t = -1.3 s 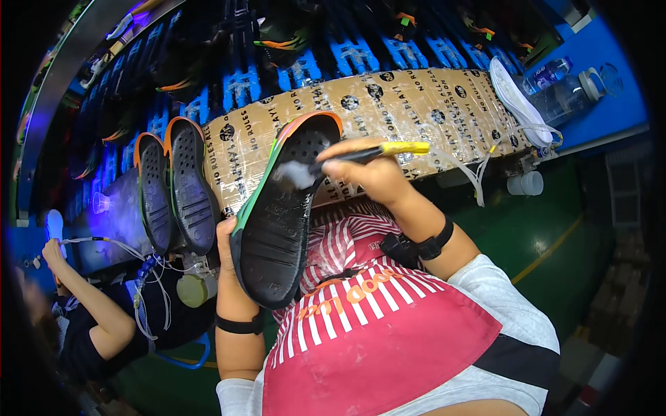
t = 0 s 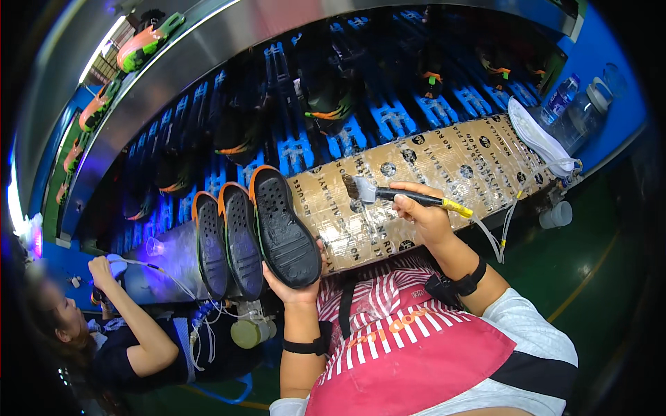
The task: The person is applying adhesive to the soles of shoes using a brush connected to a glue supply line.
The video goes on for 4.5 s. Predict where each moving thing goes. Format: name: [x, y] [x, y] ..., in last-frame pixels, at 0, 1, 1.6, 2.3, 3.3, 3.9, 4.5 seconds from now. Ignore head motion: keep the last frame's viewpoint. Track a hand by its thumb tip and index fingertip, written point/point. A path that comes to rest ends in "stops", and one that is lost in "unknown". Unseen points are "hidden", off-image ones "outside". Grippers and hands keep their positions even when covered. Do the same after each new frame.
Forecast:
glue brush with black and yellow handle: [404, 196] [414, 179] [431, 179] [426, 182] [439, 176] [420, 211] [391, 258]
black shoe sole with orange and green trim: [283, 229] [266, 198] outside stops
black shoe sole with orange and green trim: [148, 44] [148, 44] [148, 44] [137, 41] [315, 233] [327, 237] [311, 250]
left hand: [264, 259]/[291, 233] [228, 275]/[258, 218] [163, 35]/[154, 62] [139, 34]/[102, 48] [313, 320]/[289, 316] [297, 256]/[336, 242] [292, 268]/[324, 245]
right hand: [397, 199]/[390, 187] [406, 177]/[397, 167] [424, 174]/[416, 165] [417, 180]/[407, 170] [434, 174]/[425, 161] [411, 219]/[401, 201] [363, 269]/[353, 251]

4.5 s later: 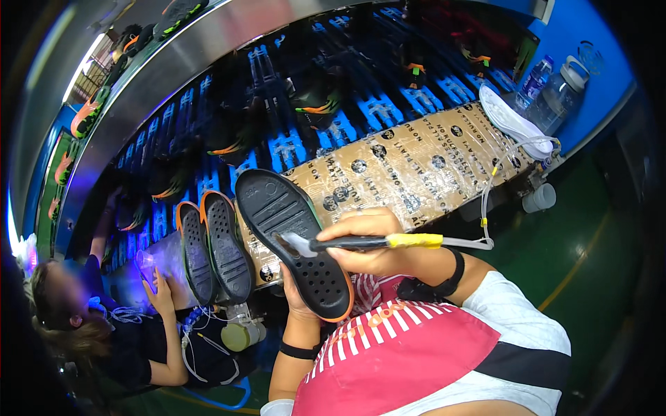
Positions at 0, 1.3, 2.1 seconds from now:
glue brush with black and yellow handle: [359, 242] [320, 295] [322, 295]
black shoe sole with orange and green trim: [293, 243] [257, 248] [220, 254]
left hand: [277, 261]/[306, 238] [259, 278]/[286, 252] [220, 278]/[244, 239]
right hand: [334, 253]/[323, 238] [304, 296]/[291, 293] [305, 307]/[290, 295]

